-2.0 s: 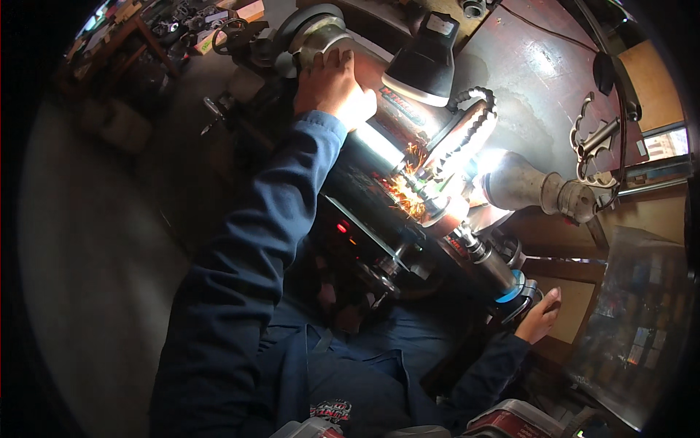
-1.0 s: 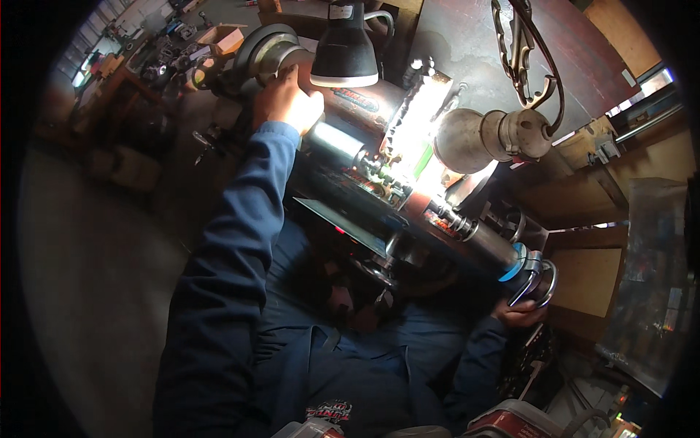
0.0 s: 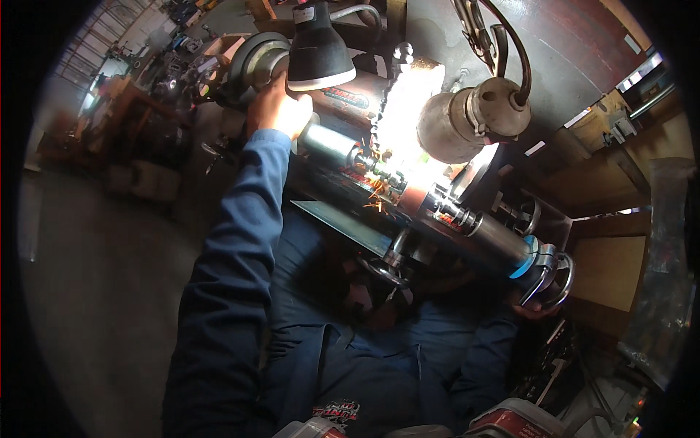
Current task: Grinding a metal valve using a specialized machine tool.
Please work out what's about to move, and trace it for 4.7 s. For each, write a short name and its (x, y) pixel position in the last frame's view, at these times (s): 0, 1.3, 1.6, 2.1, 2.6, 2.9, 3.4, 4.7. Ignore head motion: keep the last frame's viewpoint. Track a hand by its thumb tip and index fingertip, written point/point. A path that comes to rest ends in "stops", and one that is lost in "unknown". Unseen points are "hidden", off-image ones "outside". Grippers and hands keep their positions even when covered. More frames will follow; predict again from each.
steel spindle holder with lever: (324, 142) (347, 141) (348, 137) (347, 138) (343, 136) (346, 136) (347, 140) (341, 139)
right hand: (542, 303)/(562, 293) (564, 221)/(557, 245) (575, 248)/(578, 247) (545, 283)/(558, 281) (548, 283)/(558, 282) (585, 248)/(590, 239) (576, 272)/(578, 262) (579, 271)/(579, 260)

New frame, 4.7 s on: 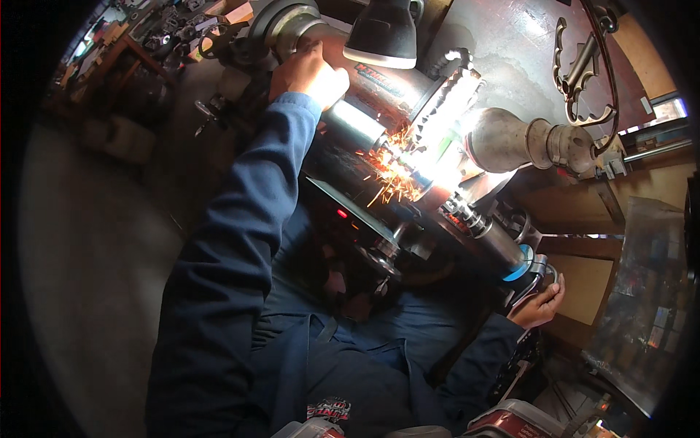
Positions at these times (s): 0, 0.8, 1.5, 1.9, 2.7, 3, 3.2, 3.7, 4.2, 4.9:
chrome handwheel: (544, 283) (544, 284) (540, 287) (535, 286) (524, 268) (538, 280) (537, 287) (541, 280) stops
steel spindle holder with lever: (350, 123) (349, 123) (329, 122) (322, 121) (323, 112) (341, 117) stops
left hand: (333, 67)/(316, 45) (330, 67)/(317, 42) (326, 74)/(317, 50) (321, 69)/(307, 65) (331, 64)/(322, 49) (308, 209)/(324, 211) (362, 259)/(365, 252) (349, 230)/(350, 221) (350, 229)/(358, 226) (365, 237)/(367, 228)
right hand: (559, 283)/(559, 274) (556, 292)/(563, 283) (530, 306)/(545, 299) (517, 299)/(531, 299) (545, 230)/(545, 247) (553, 281)/(566, 272) (531, 295)/(552, 288) (553, 275)/(562, 265) (552, 266)/(554, 260) (531, 282)/(555, 279)

